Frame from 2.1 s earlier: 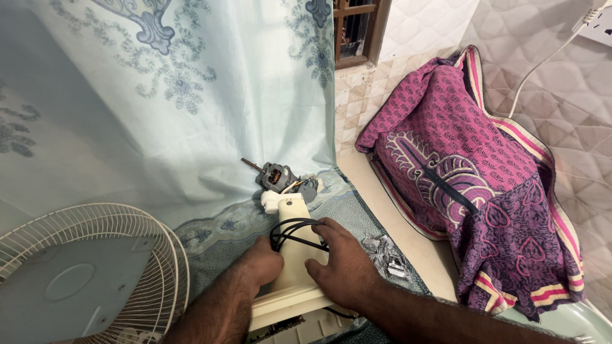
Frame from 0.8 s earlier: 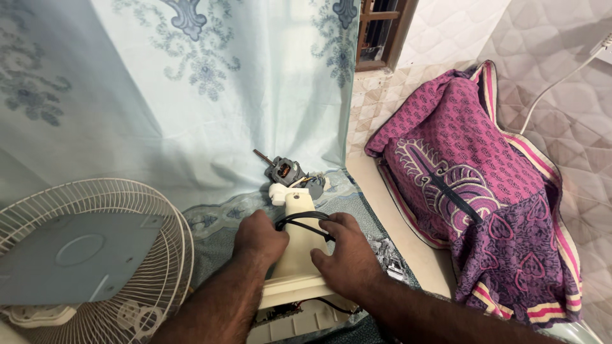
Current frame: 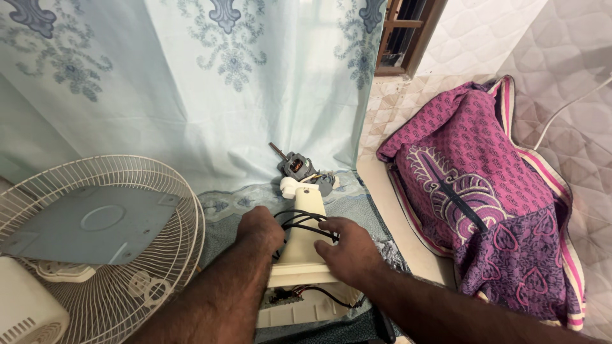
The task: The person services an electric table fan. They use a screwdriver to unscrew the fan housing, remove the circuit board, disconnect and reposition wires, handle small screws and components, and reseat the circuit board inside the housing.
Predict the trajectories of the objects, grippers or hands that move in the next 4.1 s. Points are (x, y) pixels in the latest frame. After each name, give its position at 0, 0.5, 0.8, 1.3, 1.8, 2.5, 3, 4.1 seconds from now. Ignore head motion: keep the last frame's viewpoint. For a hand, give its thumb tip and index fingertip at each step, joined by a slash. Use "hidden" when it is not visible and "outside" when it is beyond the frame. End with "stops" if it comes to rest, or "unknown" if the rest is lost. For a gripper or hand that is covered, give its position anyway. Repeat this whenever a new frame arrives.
cream plastic fan base housing: (301, 274) (298, 273) (288, 274) (291, 278) (292, 272) (299, 276) stops
black power cord: (301, 221) (302, 232) (298, 235) (306, 241) stops
left hand: (276, 235)/(267, 228) (263, 225)/(260, 222) (247, 252)/(237, 266) (243, 262)/(242, 257) (252, 259)/(253, 255) (260, 252)/(257, 253) (252, 252)/(247, 250) (252, 254)/(241, 254)
right hand: (317, 246)/(322, 226) (319, 243)/(322, 234) (314, 240)/(316, 238) (317, 233)/(319, 235) (332, 232)/(345, 225) outside/(357, 317) outside/(327, 329) (359, 290)/(349, 285)

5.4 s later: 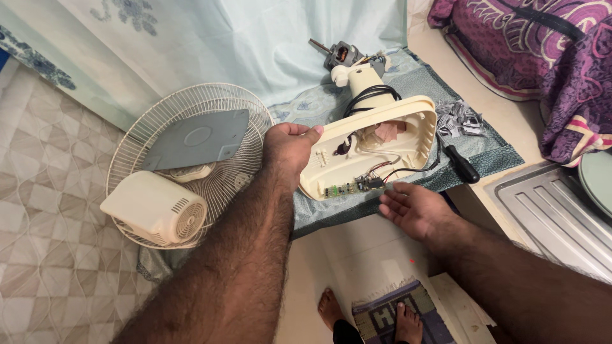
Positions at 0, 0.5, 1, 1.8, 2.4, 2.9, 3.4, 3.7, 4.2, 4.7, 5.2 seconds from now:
green circuit board: (352, 187) (353, 189) (358, 200) (367, 210) (362, 214) (364, 217) (365, 217) (367, 216) (364, 217) (369, 214) (383, 206)
small silver foil scrap: hidden hidden (363, 179) (363, 179) (363, 179) (363, 179) (363, 179) (363, 179) (364, 182) (368, 188) (381, 198)
left hand: (322, 128)/(311, 133) (299, 205)/(288, 211) (325, 205)/(328, 208) (338, 217)/(342, 219) (327, 218)/(332, 220) (338, 203)/(343, 204) (337, 204)/(343, 205) (337, 208)/(343, 209) (335, 208)/(342, 209) (337, 206)/(344, 207) (375, 192)/(376, 191)
right hand: (398, 185)/(392, 188) (388, 188)/(384, 187) (391, 198)/(391, 192) (409, 204)/(412, 203) (378, 181)/(376, 172) (377, 203)/(365, 184) (375, 196)/(367, 183) (380, 188)/(377, 181) (373, 197)/(368, 179) (373, 191)/(374, 188) (383, 203)/(380, 201)

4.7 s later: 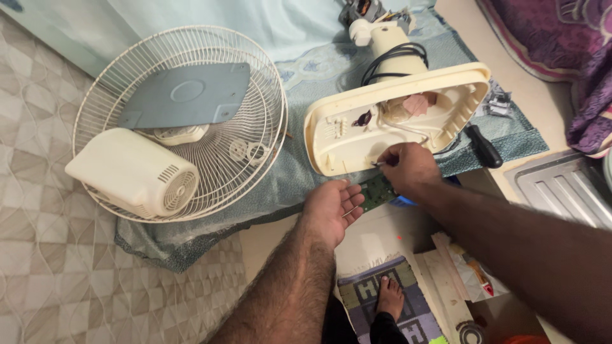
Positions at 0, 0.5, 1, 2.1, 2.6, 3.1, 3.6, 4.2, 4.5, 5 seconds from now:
green circuit board: (376, 192) (396, 185) (422, 177) hidden (416, 181) (414, 182) (409, 179) (398, 180) stops
small silver foil scrap: (379, 163) (400, 177) (427, 168) (490, 147) (514, 94) (501, 106) (502, 106) hidden hidden hidden
left hand: (343, 182)/(349, 182) (391, 169)/(391, 168) (410, 162)/(407, 161) (431, 162)/(432, 167) (405, 150)/(408, 154) (400, 153)/(402, 157) (393, 159)/(394, 163) (373, 166)/(373, 167) (372, 167)/(374, 169) (366, 169)/(367, 171)
right hand: (382, 167)/(382, 164) (398, 182)/(395, 179) (444, 171)/(435, 171) (488, 147)/(487, 145) (511, 94)/(516, 89) (514, 102)/(519, 93) (491, 127)/(489, 126) (407, 136)/(400, 120) (387, 142)/(387, 114) (397, 134)/(400, 114)

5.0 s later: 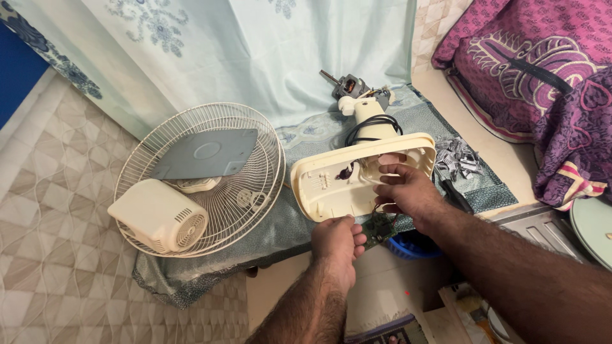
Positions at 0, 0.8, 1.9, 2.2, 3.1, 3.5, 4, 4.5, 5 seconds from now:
green circuit board: (377, 228) (379, 227) hidden hidden (391, 225) hidden hidden hidden hidden
pink paper scrap: (388, 161) (400, 164) (376, 186) (373, 195) (427, 200) (446, 211) (445, 217) (426, 217) (432, 214)
clear tape strip with pink residue: hidden (377, 172) (378, 212) (380, 226) (368, 226) (369, 211) (366, 216) (375, 219) (379, 213)
left hand: (350, 218)/(351, 220) (358, 219)/(360, 220) (363, 196)/(368, 195) (373, 209)/(371, 209) (362, 217)/(363, 213) (364, 213)/(370, 212) (363, 224)/(366, 211) (363, 226)/(363, 219) (372, 224)/(373, 222)
right hand: (375, 188)/(381, 171) (395, 188)/(390, 176) (398, 210)/(399, 212) (397, 208)/(390, 205) (443, 205)/(424, 197) (461, 211)/(442, 207) (455, 215)/(436, 204) (436, 216)/(429, 206) (443, 211)/(435, 206)

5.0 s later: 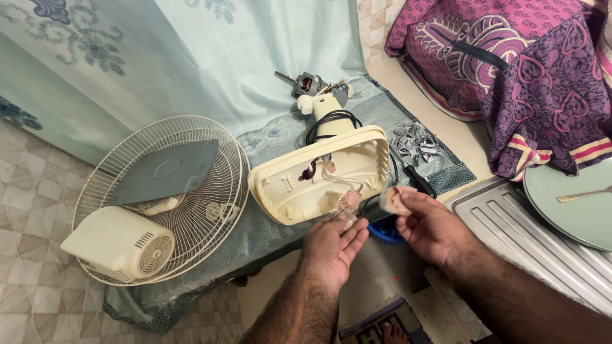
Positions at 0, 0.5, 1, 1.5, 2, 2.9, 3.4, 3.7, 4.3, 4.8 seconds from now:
green circuit board: hidden (360, 223) hidden hidden hidden (352, 219) (349, 219) (350, 218) (350, 219) (343, 225)
pink paper scrap: (396, 201) (421, 171) (427, 153) stops
clear tape strip with pink residue: (346, 207) (353, 209) (345, 207) (356, 205) (360, 224) (389, 213) (435, 160) (426, 139) (406, 150) (406, 150)
left hand: (341, 219)/(342, 216) (343, 214)/(341, 209) (337, 216)/(338, 213) (349, 215)/(352, 214) (354, 219)/(354, 217) (340, 223)/(344, 222) (337, 225)/(342, 224) (338, 220)/(343, 220) (332, 222)/(337, 223) (321, 222)/(327, 223)
right hand: (407, 196)/(400, 193) (441, 169)/(433, 166) (441, 153)/(429, 159) (412, 188)/(407, 187) (365, 217)/(358, 209) (397, 212)/(397, 207) (446, 165)/(449, 162) (445, 139)/(449, 132) (404, 199)/(403, 195) (338, 224)/(337, 206)

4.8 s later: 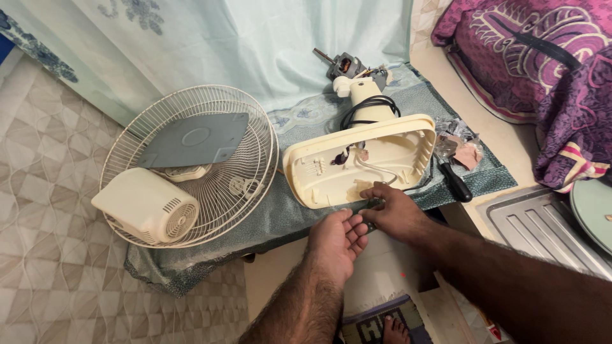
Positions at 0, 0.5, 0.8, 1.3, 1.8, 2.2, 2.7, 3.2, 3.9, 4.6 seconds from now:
green circuit board: (369, 216) (361, 219) (359, 222) (363, 220) (375, 217) (374, 211) hidden hidden hidden (386, 203)
yellowish tape scrap: (361, 189) (361, 189) (361, 189) (355, 199) (373, 210) (391, 209) (388, 212) (406, 202) (405, 209) (473, 141)
left hand: (347, 210)/(352, 212) (336, 206)/(341, 209) (330, 209)/(335, 212) (341, 211)/(344, 209) (358, 205)/(363, 200) (358, 206)/(360, 204) (375, 200)/(381, 197) (401, 204)/(401, 203) (400, 215)/(396, 212) (377, 201)/(380, 200)
right hand: (363, 214)/(363, 196) (357, 217)/(363, 198) (366, 220)/(368, 191) (367, 211)/(363, 202) (384, 213)/(387, 210) (398, 210)/(396, 200) (395, 211)/(390, 206) (410, 204)/(406, 198) (410, 210)/(405, 208) (480, 144)/(480, 140)

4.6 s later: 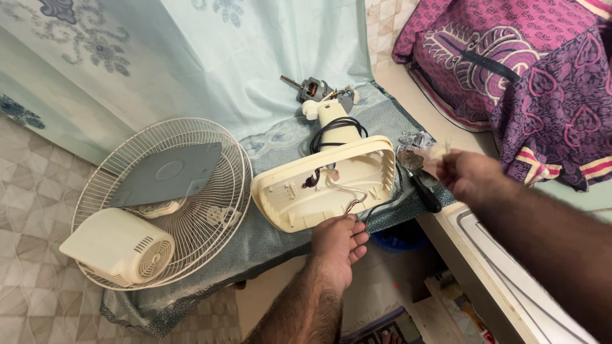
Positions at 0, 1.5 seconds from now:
green circuit board: (361, 220) (347, 234)
yellowish tape scrap: (437, 152) (422, 151)
left hand: (351, 219)/(355, 217) (314, 227)/(319, 226)
right hand: (445, 154)/(445, 150) (335, 194)/(337, 176)

